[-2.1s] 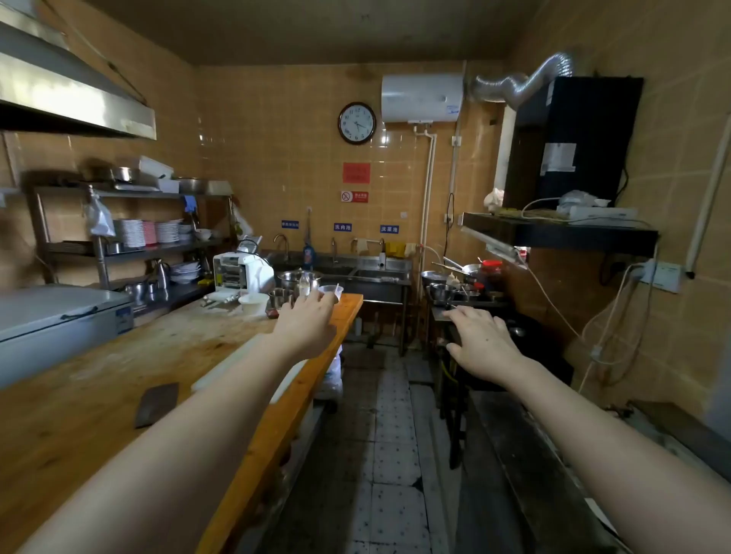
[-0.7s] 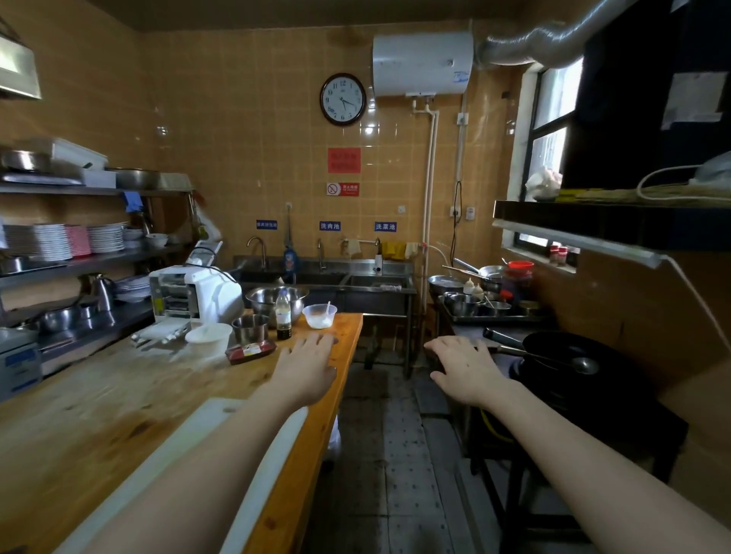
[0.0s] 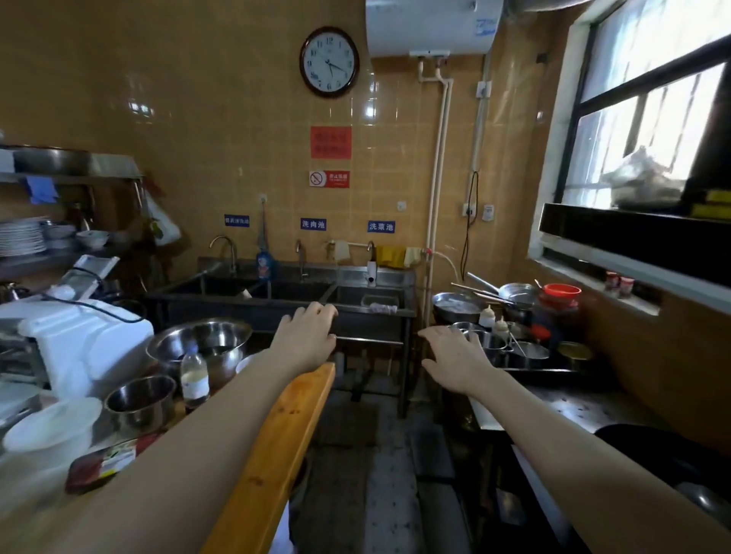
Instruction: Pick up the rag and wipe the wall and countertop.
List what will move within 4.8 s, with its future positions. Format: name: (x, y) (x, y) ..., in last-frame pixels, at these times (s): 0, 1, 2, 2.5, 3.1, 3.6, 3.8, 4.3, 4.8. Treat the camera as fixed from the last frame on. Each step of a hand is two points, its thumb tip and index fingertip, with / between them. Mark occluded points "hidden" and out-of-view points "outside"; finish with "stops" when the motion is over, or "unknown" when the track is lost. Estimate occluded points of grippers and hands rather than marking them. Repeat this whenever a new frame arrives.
gray-purple rag: (383, 308) (383, 308) (383, 308) (383, 308) (381, 307) (384, 303) (394, 297) (437, 289) (496, 304)
left hand: (335, 332)/(337, 308) (358, 271)/(358, 265) (367, 270)/(367, 267) (358, 288)/(359, 287) (357, 298)/(358, 298) (364, 294)/(365, 293) (375, 290)/(377, 289) (418, 282)/(422, 280) (470, 295)/(476, 293)
right hand: (423, 356)/(418, 327) (410, 287)/(411, 275) (400, 279)/(400, 275) (386, 298)/(385, 294) (382, 309)/(380, 304) (388, 303)/(387, 300) (400, 295)/(398, 293) (443, 288)/(443, 287) (502, 301)/(503, 299)

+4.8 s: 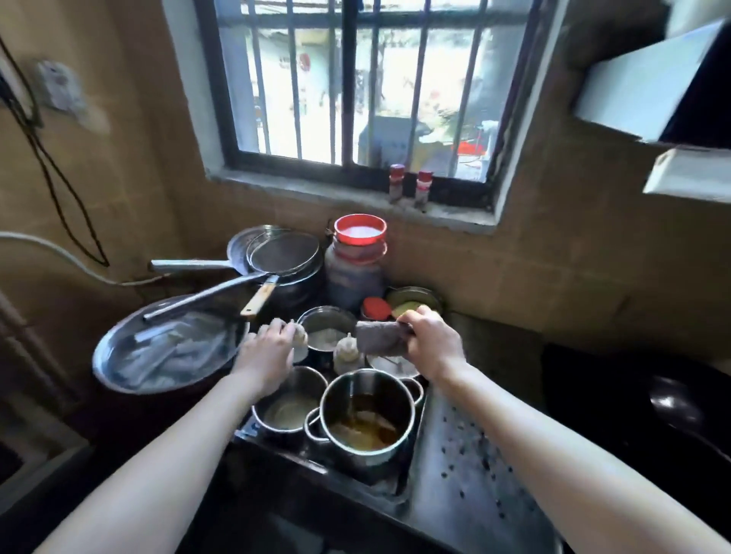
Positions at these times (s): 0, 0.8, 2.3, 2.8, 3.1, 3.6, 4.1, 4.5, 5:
gray-purple rag: (383, 338) (557, 343) (701, 316) (696, 291) (693, 278) (689, 257) (703, 197) (676, 270) (695, 209)
left hand: (292, 347)/(294, 329) (468, 318)/(474, 307) (633, 309)/(625, 287) (633, 300)/(623, 281) (631, 293)/(622, 273) (610, 294)/(603, 277) (604, 300)/(596, 283) (609, 311)/(599, 294) (628, 308)/(619, 293)
right hand: (407, 331)/(396, 322) (593, 348)/(577, 335) (725, 315)/(722, 306) unknown

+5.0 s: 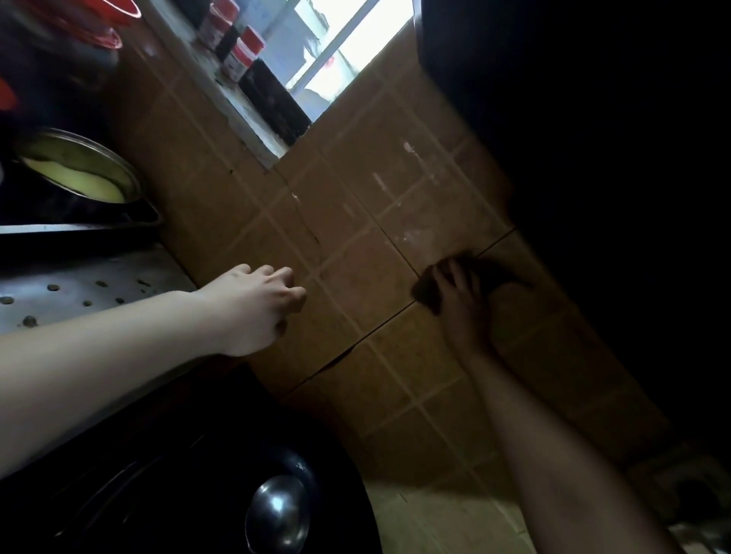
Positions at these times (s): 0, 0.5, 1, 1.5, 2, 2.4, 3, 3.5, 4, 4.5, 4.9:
gray-purple rag: (459, 280) (454, 380) (478, 417) (529, 367) (525, 468) (563, 402) (469, 399) (452, 473) (430, 336) (469, 474) (467, 410)
left hand: (300, 311)/(312, 292) (316, 334)/(324, 314) (389, 410)/(396, 381) (417, 429)/(420, 402) (416, 438)/(422, 416) (408, 433)/(414, 410) (381, 440)/(385, 412) (354, 441)/(362, 415) (297, 406)/(309, 389) (340, 429)/(347, 410) (357, 455)/(366, 436)
right hand: (438, 310)/(433, 271) (465, 417)/(453, 410) (481, 456)/(460, 425) (529, 390)/(510, 355) (545, 545)/(519, 500) (553, 427)/(545, 397) (465, 420)/(445, 394) (487, 536)/(468, 513) (432, 363)/(417, 331) (506, 547)/(483, 509) (467, 430)/(451, 396)

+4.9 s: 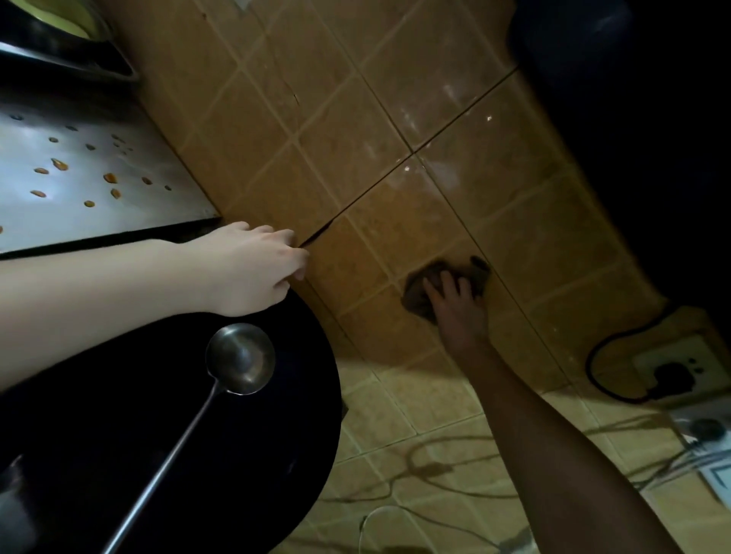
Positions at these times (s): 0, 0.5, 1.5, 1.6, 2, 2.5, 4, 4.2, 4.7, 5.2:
gray-purple rag: (442, 286) (408, 311) (320, 233) (322, 235) (332, 121) (339, 233) (376, 278) (365, 247) (374, 266) (426, 320)
left hand: (303, 275)/(317, 265) (261, 244)/(277, 236) (153, 178)/(174, 176) (142, 174)/(164, 173) (117, 148)/(136, 147) (144, 162)/(161, 162) (213, 184)/(232, 180) (204, 189)/(221, 184) (176, 211)/(196, 205) (242, 214)/(264, 205)
right hand: (440, 304)/(427, 272) (409, 328)/(398, 308) (331, 266)/(319, 248) (344, 278)/(329, 260) (332, 139)/(318, 110) (358, 280)/(346, 254) (388, 320)/(371, 292) (374, 280)/(359, 250) (375, 280)/(363, 261) (432, 343)/(415, 312)

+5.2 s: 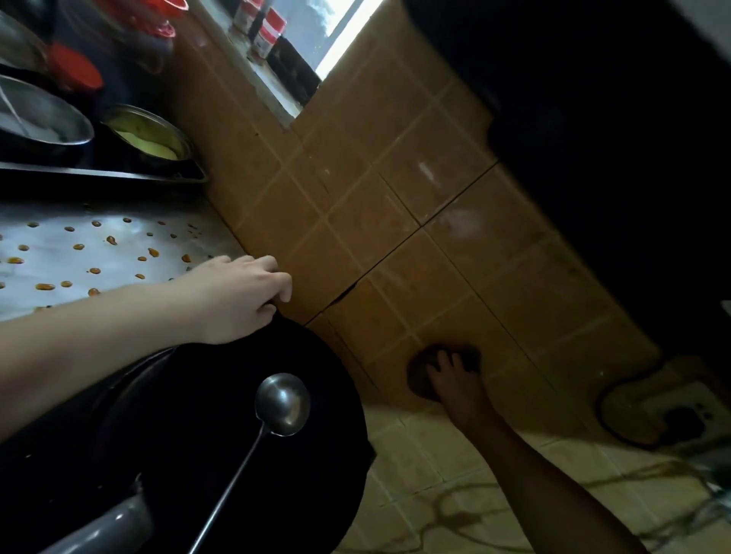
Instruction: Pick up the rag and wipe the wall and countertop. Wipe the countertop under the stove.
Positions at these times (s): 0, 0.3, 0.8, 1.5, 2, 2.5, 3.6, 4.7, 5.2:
gray-purple rag: (440, 368) (442, 384) (418, 459) outside outside outside outside outside outside
left hand: (288, 297)/(303, 287) (314, 313)/(330, 302) (304, 414)/(332, 393) outside outside outside outside outside outside
right hand: (447, 390)/(430, 361) (456, 407)/(436, 369) (435, 501)/(423, 435) outside outside outside outside outside outside

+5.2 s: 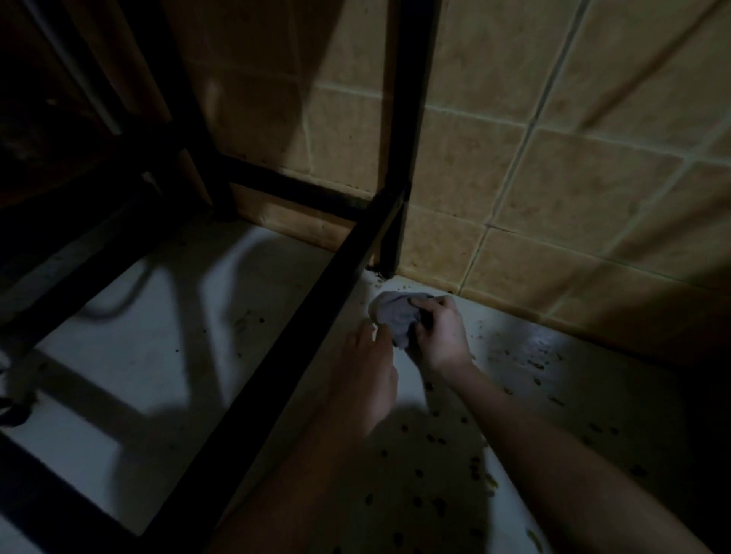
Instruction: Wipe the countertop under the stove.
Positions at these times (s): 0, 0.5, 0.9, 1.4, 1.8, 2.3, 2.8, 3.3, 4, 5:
gray-purple rag: (400, 316) (410, 300) (417, 306) (437, 308) (512, 342) (605, 379) (479, 347) (609, 405) (424, 351) (477, 396)
left hand: (388, 356)/(391, 323) (372, 367)/(373, 337) (384, 384)/(381, 344) (376, 389)/(371, 355) (393, 386)/(399, 359) (403, 391)/(402, 361) (389, 414)/(389, 378) (390, 410)/(389, 376) (360, 416)/(361, 388) (362, 469)/(371, 438)
right hand: (419, 322)/(414, 301) (426, 316)/(419, 292) (425, 320)/(419, 293) (449, 318)/(442, 300) (523, 353)/(514, 331) (603, 378)/(601, 365) (480, 349)/(472, 334) (611, 410)/(610, 393) (430, 359)/(420, 348) (478, 406)/(473, 384)

